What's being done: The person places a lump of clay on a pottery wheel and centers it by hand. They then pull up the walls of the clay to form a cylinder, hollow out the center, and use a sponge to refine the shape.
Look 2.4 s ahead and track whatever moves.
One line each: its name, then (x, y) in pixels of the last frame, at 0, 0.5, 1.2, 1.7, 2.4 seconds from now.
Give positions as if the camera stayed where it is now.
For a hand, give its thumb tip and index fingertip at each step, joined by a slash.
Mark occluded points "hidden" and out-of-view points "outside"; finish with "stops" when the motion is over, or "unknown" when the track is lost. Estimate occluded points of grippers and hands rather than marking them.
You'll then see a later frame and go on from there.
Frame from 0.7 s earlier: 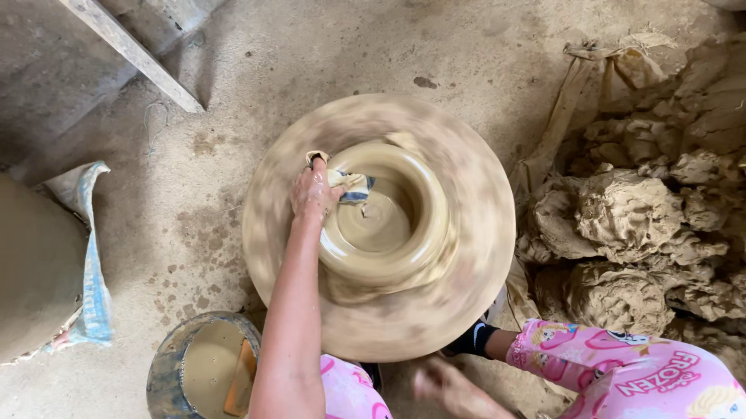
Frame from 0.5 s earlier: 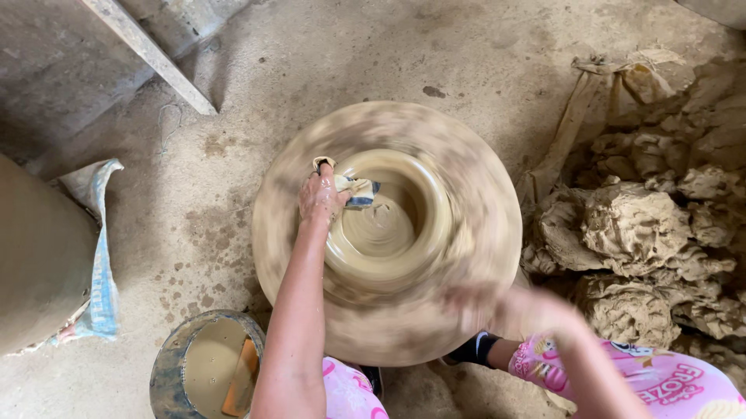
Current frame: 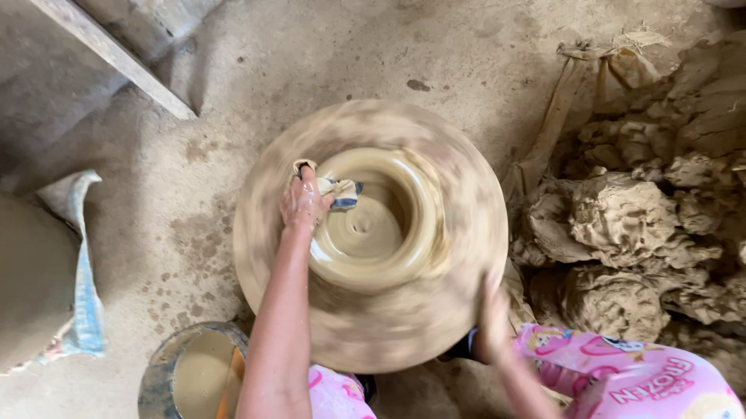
right hand: (485, 269)/(476, 285) (465, 124)/(471, 117) (454, 254)/(443, 232) (443, 322)/(443, 300) (490, 191)/(477, 194)

